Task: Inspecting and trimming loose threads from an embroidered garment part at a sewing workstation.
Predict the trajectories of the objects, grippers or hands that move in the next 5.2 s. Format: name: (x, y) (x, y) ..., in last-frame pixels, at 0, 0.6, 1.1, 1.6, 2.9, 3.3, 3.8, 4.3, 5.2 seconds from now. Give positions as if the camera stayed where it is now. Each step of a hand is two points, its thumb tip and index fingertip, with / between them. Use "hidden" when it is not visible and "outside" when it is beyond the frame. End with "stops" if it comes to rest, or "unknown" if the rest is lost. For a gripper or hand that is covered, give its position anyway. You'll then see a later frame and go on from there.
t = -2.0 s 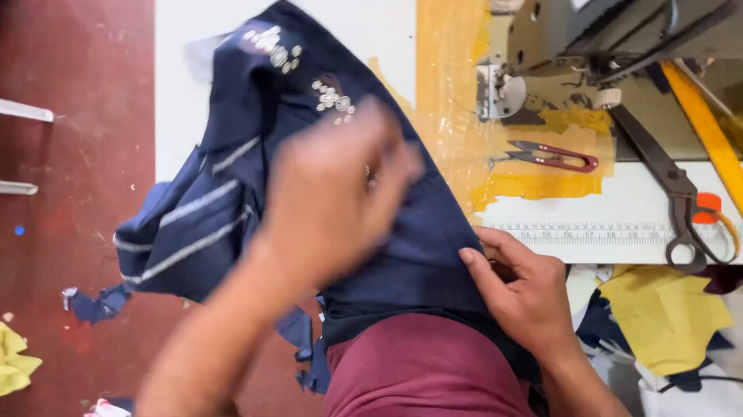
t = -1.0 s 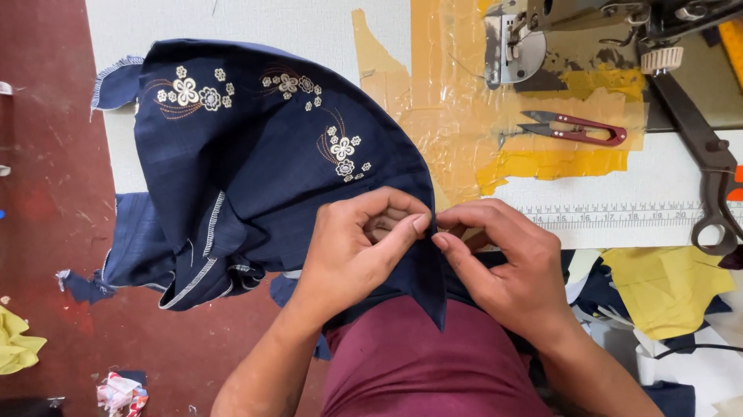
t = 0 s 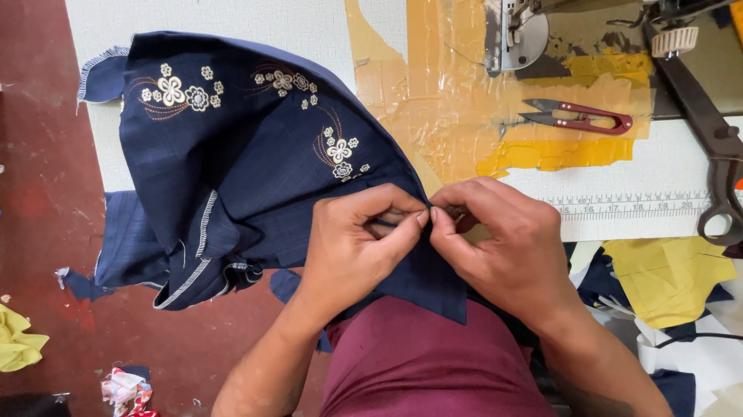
navy embroidered garment: (269, 171) (270, 171) (267, 171) (267, 170) (262, 179) (299, 199) (270, 203) (247, 288) outside
left hand: (421, 213)/(424, 223) (427, 214)/(429, 215) (422, 220)/(427, 222) (424, 217)/(427, 215) (412, 217)/(416, 203) (239, 114)/(181, 28) (157, 82)/(146, 74) (11, 304)/outside outside
right hand: (440, 208)/(437, 211) (441, 216)/(441, 214) (446, 212)/(443, 217) (443, 214)/(443, 219) (456, 213)/(454, 214) (457, 231)/(459, 227) (466, 208)/(456, 192) (454, 226)/(447, 220) (242, 375)/(242, 357)

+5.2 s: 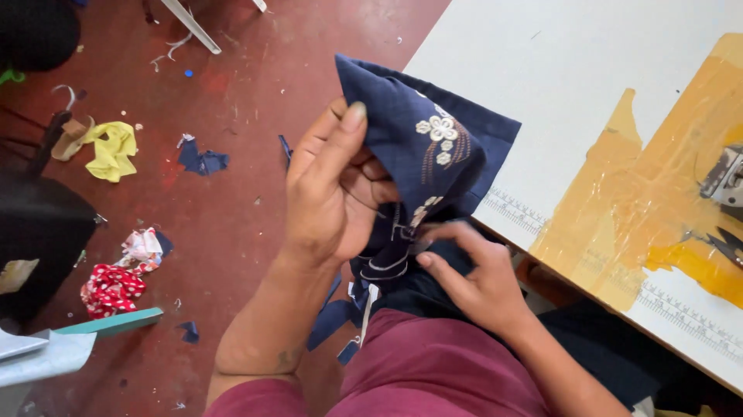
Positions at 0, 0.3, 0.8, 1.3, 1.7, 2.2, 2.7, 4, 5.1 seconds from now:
navy embroidered garment: (424, 174) (515, 187) (608, 252) (621, 262) (608, 238) (600, 237) (589, 259) (508, 253) (554, 292)
left hand: (361, 112)/(370, 130) (504, 181)/(509, 156) (582, 194)/(591, 140) (573, 223)/(614, 179) (603, 161)/(585, 168) (590, 197)/(589, 149) (557, 230)/(538, 207) (494, 288)/(491, 294) (546, 310)/(544, 311)
right hand: (422, 254)/(425, 244) (512, 237)/(533, 214) outside/(730, 341) outside (674, 257)/(742, 232) (688, 243)/(679, 230) (646, 288)/(648, 284) (525, 277)/(519, 271) (554, 320)/(557, 317)

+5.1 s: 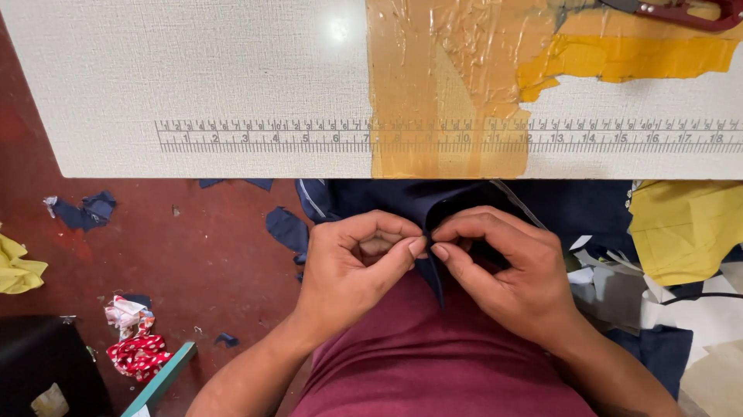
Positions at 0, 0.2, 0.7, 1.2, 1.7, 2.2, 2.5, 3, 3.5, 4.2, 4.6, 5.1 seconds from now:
navy embroidered garment: (424, 208) (423, 207) (423, 204) (426, 204) (424, 205) (440, 215) (412, 218) (333, 230) (367, 209) (348, 194) stops
red-handled thread snips: (671, 10) (671, 10) (671, 10) (671, 10) (671, 10) (639, 8) (550, 101) (423, 235) (451, 228) (386, 198) (381, 204) (379, 205)
left hand: (423, 241)/(423, 239) (419, 240)/(423, 238) (421, 236)/(425, 238) (427, 239)/(429, 244) (425, 245)/(423, 248) (413, 237)/(413, 244) (377, 246)/(379, 251) (290, 312)/(327, 206) (355, 206)/(334, 205) (377, 205)/(315, 198) (374, 206)/(317, 201) (372, 209)/(323, 199)
right hand: (437, 245)/(438, 241) (439, 243)/(440, 239) (439, 237)/(439, 234) (447, 238)/(451, 241) (450, 240)/(446, 241) (649, 51)/outside (642, 70)/(621, 63) (398, 238)/(404, 229) (415, 227)/(425, 216) (427, 204)/(411, 178) (428, 212)/(403, 184) (426, 211)/(398, 188)

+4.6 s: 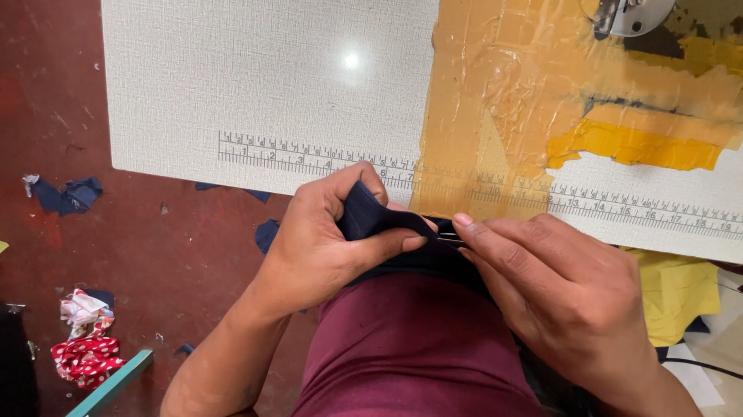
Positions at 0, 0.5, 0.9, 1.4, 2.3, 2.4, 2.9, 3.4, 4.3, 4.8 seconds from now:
navy embroidered garment: (401, 222) (401, 224) (397, 221) (397, 221) (398, 223) (398, 223) (398, 226) (391, 236) (408, 186) (437, 112)
red-handled thread snips: (454, 239) (451, 239) (445, 238) (444, 238) (444, 239) (443, 241) (456, 239) (485, 250) (552, 230) (552, 170)
left hand: (423, 237)/(372, 225) (422, 239)/(381, 224) (421, 236)/(378, 223) (419, 238)/(377, 225) (423, 239)/(376, 225) (423, 239)/(376, 226) (423, 244)/(380, 228) (429, 254)/(397, 233) (467, 245)/(472, 247) (484, 168)/(486, 168)
right hand: (472, 249)/(458, 222) (470, 248)/(452, 225) (474, 248)/(453, 226) (471, 248)/(452, 227) (475, 250)/(455, 229) (474, 250)/(455, 229) (470, 252)/(459, 228) (451, 258)/(451, 263) (486, 227)/(490, 228) (499, 172)/(499, 164)

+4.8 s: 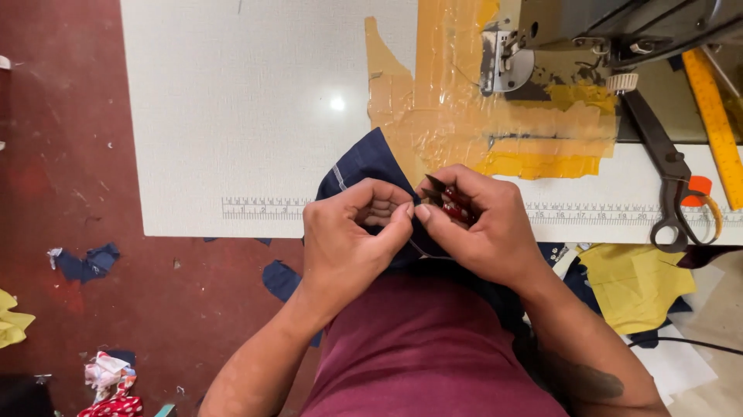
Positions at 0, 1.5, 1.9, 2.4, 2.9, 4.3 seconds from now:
navy embroidered garment: (371, 171) (427, 207) (432, 206) (437, 201) (438, 199) (405, 211)
red-handled thread snips: (449, 202) (470, 183) (472, 172) (447, 169) (447, 167) (515, 198)
left hand: (407, 205)/(409, 205) (419, 174)/(417, 164) (421, 171)/(424, 167) (428, 173)/(424, 170) (429, 174)/(425, 171) (387, 189)/(381, 189)
right hand: (424, 205)/(424, 199) (437, 178)/(434, 173) (448, 168)/(452, 150) (458, 174)/(457, 160) (458, 173)/(456, 157) (468, 197)/(471, 184)

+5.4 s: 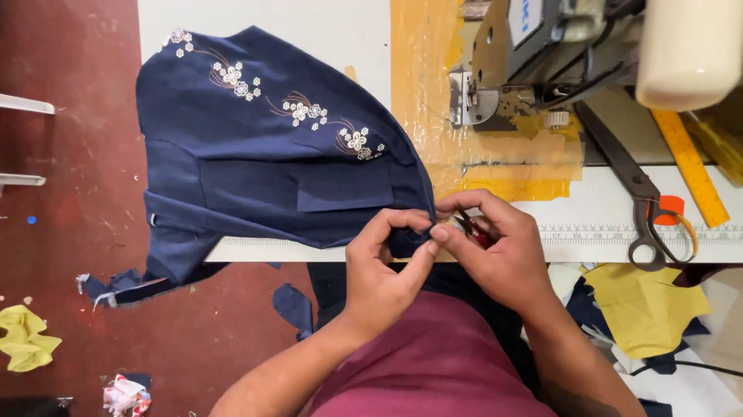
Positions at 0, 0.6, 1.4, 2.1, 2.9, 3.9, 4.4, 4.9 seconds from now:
navy embroidered garment: (273, 156) (271, 153) (266, 156) (263, 147) (261, 147) (261, 150) (261, 151) (259, 157)
red-handled thread snips: (474, 228) (479, 229) (466, 224) (443, 207) (438, 204) (439, 205) (438, 205) (461, 220)
left hand: (434, 239)/(428, 223) (423, 211)/(428, 210) (419, 217)/(420, 221) (418, 210)/(416, 218) (417, 213)/(416, 219) (416, 213)/(414, 220) (417, 217)/(415, 221) (406, 222)/(400, 225)
right hand: (441, 229)/(443, 210) (442, 223)/(441, 214) (441, 213)/(440, 210) (460, 205)/(449, 189) (459, 203)/(443, 194) (456, 203)/(447, 194) (456, 202)/(444, 197) (445, 220)/(441, 207)

